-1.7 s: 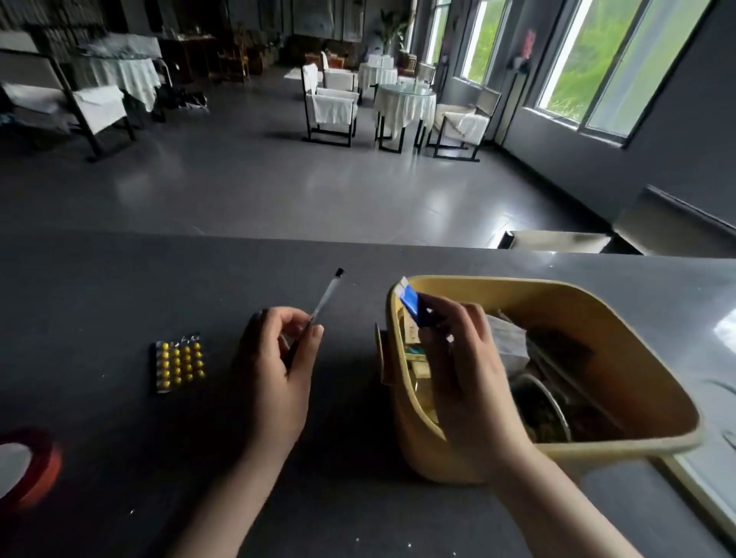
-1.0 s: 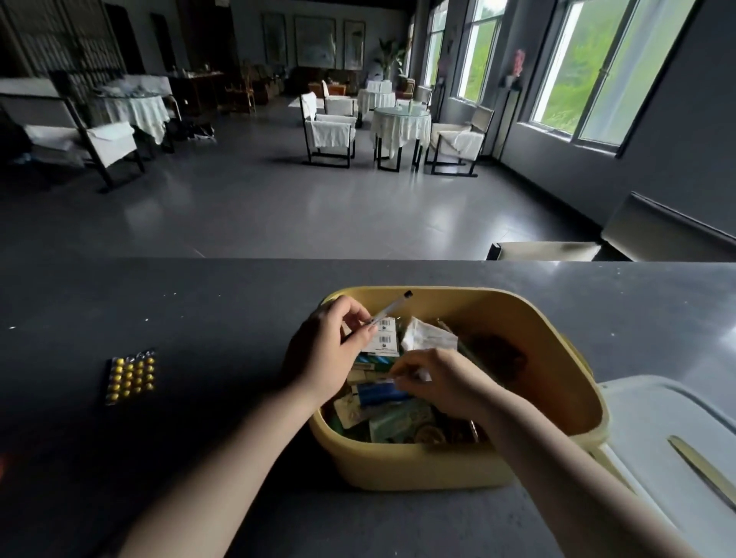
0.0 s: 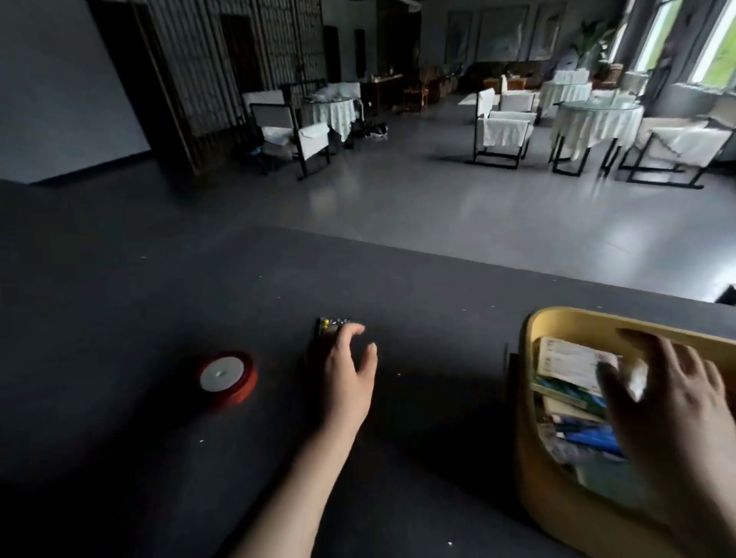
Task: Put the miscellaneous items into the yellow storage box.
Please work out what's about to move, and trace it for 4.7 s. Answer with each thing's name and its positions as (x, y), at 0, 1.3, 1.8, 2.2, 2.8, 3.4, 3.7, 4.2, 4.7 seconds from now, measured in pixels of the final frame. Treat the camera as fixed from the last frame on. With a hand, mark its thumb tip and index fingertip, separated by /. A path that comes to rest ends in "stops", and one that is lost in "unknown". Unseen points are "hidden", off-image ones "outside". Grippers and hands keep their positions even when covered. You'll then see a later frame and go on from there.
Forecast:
blister pack of yellow pills: (331, 330) (338, 339) (701, 381) outside (568, 352) (594, 359) (594, 359) hidden hidden
red ribbon roll: (224, 377) (285, 358) (578, 365) (636, 414) (608, 418) (608, 418) (608, 418) hidden hidden
left hand: (371, 344)/(361, 333) (307, 362)/(289, 332) (626, 406)/(600, 323) (665, 459)/(653, 383) (539, 345)/(530, 318) (553, 359)/(541, 323) outside outside outside
right hand: (603, 370)/(631, 340) (327, 333)/(341, 318) (673, 368)/(706, 348) outside (560, 362)/(573, 328) (637, 376)/(656, 329) outside unknown

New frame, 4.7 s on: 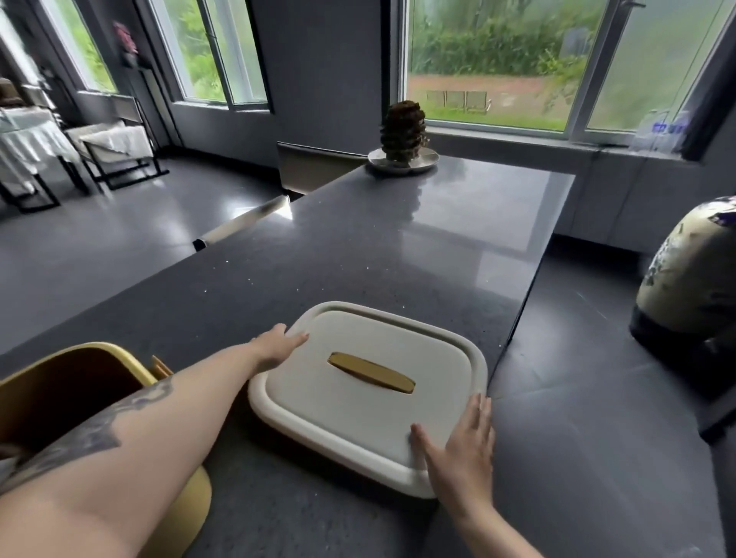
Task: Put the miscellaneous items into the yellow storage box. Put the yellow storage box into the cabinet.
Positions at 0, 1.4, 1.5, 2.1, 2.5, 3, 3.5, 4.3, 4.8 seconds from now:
white box lid with yellow handle: (369, 385) outside outside outside outside outside outside outside hidden
yellow storage box: (92, 431) (92, 431) (92, 431) (92, 431) (92, 431) (92, 431) outside outside outside
left hand: (304, 333)/(283, 333) outside outside (82, 415)/(74, 374) outside outside outside outside (276, 534)/(268, 383)
right hand: (416, 420)/(484, 390) (102, 428)/(149, 352) (91, 441)/(137, 401) (120, 435)/(112, 410) outside outside outside (129, 495)/(155, 407) outside/(696, 557)

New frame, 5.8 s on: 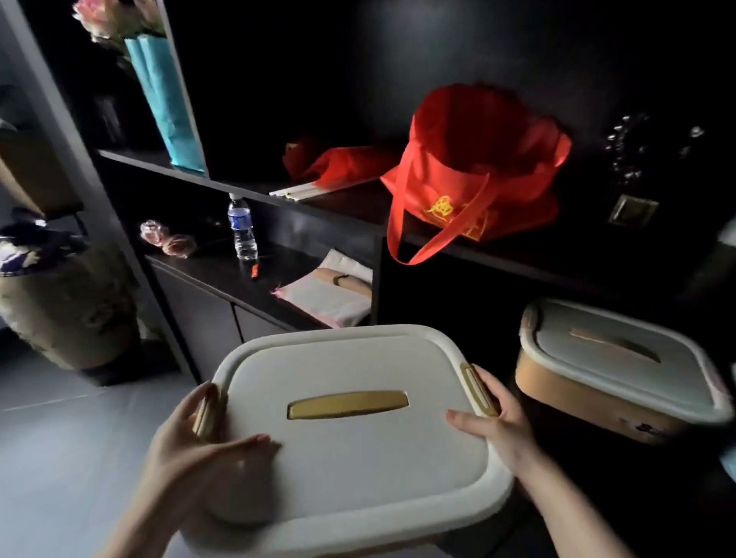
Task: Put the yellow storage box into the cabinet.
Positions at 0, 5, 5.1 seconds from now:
white box lid with yellow handle: (348, 423) (534, 379) (539, 373)
yellow storage box: (374, 550) (474, 479) (483, 472)
left hand: (275, 448)/(220, 379) (472, 318)/(452, 332) (472, 324)/(450, 324)
right hand: (443, 426)/(461, 370) (618, 410)/(661, 396) (624, 403)/(665, 389)

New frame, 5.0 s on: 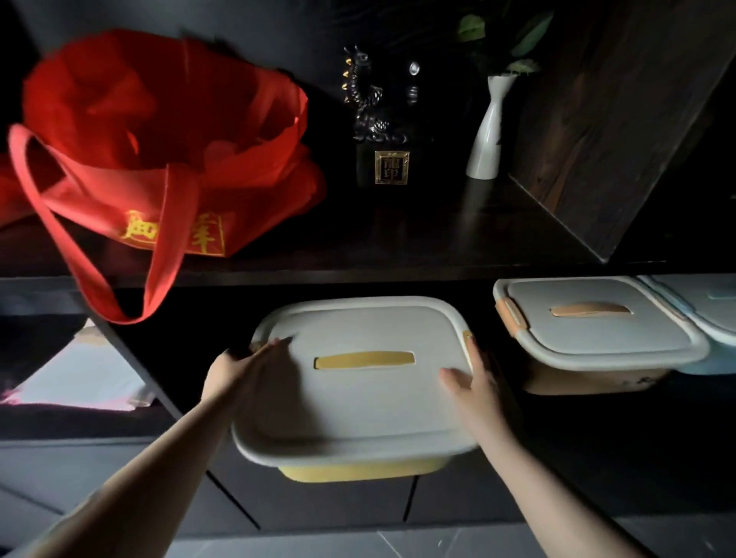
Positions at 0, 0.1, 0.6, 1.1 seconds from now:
white box lid with yellow handle: (363, 374) (366, 365) (361, 366) (367, 327)
yellow storage box: (363, 468) (365, 458) (348, 463) (360, 402)
left hand: (278, 336)/(265, 360) (281, 343)/(259, 351) (327, 439)/(312, 389) (339, 381)/(329, 338)
right hand: (440, 369)/(467, 336) (443, 359)/(468, 327) (382, 444)/(382, 376) (381, 381)/(382, 338)

